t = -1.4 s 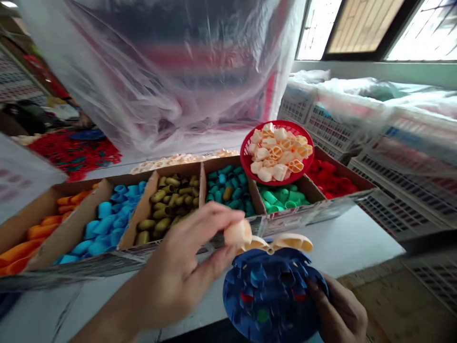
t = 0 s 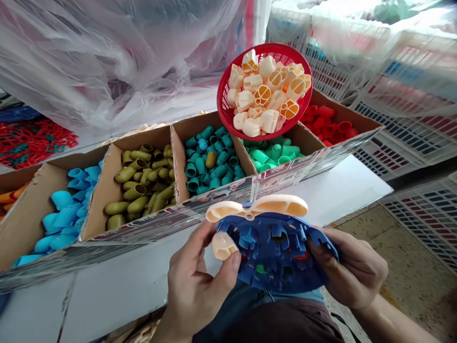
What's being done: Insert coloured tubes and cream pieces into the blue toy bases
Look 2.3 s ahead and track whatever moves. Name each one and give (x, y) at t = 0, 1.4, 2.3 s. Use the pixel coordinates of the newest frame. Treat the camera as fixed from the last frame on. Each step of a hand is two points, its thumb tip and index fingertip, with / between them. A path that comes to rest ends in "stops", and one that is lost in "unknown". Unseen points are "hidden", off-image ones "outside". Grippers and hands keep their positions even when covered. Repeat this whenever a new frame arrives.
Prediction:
round blue toy base: (275, 252) (265, 246) (283, 290)
cream plastic piece: hidden (239, 89) (271, 270)
left hand: (231, 254)/(216, 221) (248, 92)/(241, 90) (274, 276)/(270, 278)
right hand: (307, 241)/(303, 234) (302, 239)/(293, 230) (289, 271)/(275, 260)

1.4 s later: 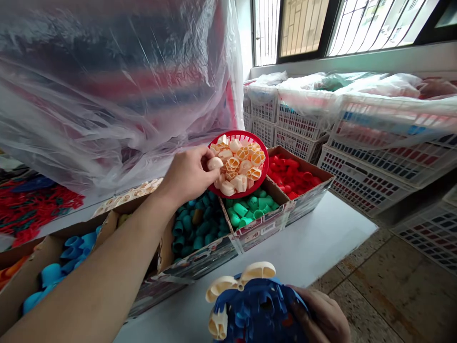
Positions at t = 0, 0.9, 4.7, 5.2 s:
round blue toy base: (258, 313) outside (123, 217) (123, 217)
cream plastic piece: (218, 324) hidden (105, 206) (105, 206)
cream plastic piece: (215, 165) outside (155, 186) (155, 186)
left hand: (221, 166)/(218, 163) outside (203, 337)/(193, 296) (229, 192)/(226, 186)
right hand: (292, 300)/(283, 289) outside/(264, 335) (290, 317)/(279, 296) unknown

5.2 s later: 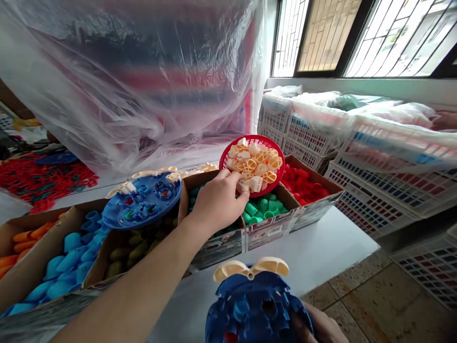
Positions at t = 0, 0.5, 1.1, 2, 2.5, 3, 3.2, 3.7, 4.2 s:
round blue toy base: hidden hidden (285, 309) (281, 330) (284, 323) (272, 322) (268, 322) outside outside
cream plastic piece: (241, 186) (226, 201) (222, 291) (216, 318) (226, 315) (223, 317) (221, 318) hidden hidden
cream plastic piece: hidden hidden hidden hidden hidden (250, 179) (257, 191) (254, 258) outside
left hand: (245, 190)/(241, 185) (241, 209)/(233, 202) (222, 298)/(229, 291) (242, 316)/(242, 297) (242, 296)/(251, 274) (260, 183)/(250, 184) (270, 198)/(262, 192) (263, 341)/outside outside

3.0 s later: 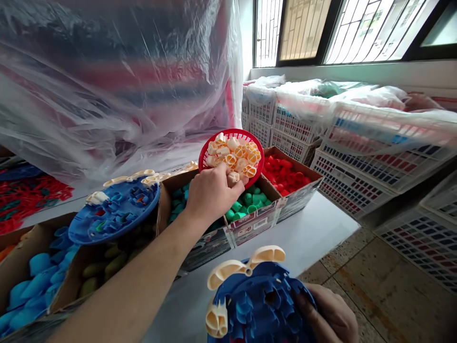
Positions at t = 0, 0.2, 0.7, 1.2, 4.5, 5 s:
round blue toy base: (261, 318) (257, 318) outside outside (105, 205) (105, 205)
round blue toy base: hidden hidden hidden hidden (214, 311) (230, 309)
cream plastic piece: (215, 318) (212, 319) hidden hidden (80, 193) (80, 193)
cream plastic piece: (233, 177) (237, 188) (238, 256) outside (140, 172) (140, 172)
left hand: (241, 180)/(232, 182) (248, 196)/(240, 190) (249, 339)/outside outside outside/(142, 307) (212, 194)/(215, 196)

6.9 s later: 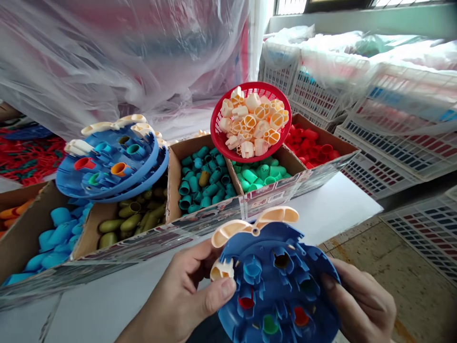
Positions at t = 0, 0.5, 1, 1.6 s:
round blue toy base: (275, 284) hidden hidden (283, 305)
cream plastic piece: hidden (227, 122) (256, 132) (267, 282)
left hand: (227, 278)/(237, 242) (239, 131)/(236, 121) (263, 141)/(260, 133) (275, 294)/(268, 292)

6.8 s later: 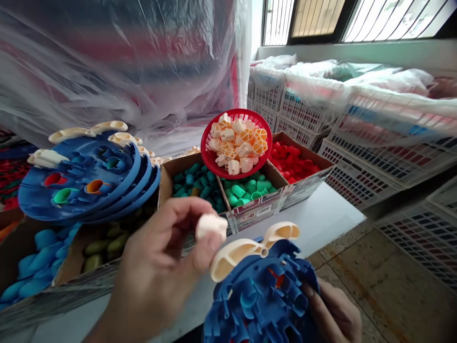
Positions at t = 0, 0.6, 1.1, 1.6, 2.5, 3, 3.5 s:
round blue toy base: hidden (271, 280) (277, 288) (271, 309) hidden hidden hidden
cream plastic piece: (211, 228) (220, 270) (223, 272) (208, 302) hidden hidden hidden
cream plastic piece: hidden hidden hidden hidden hidden (257, 138) (278, 158)
left hand: (214, 230)/(208, 212) (213, 284)/(227, 278) (222, 281)/(234, 270) (226, 306)/(232, 256) (258, 150)/(262, 139) (259, 142)/(257, 136) (284, 164)/(283, 160)

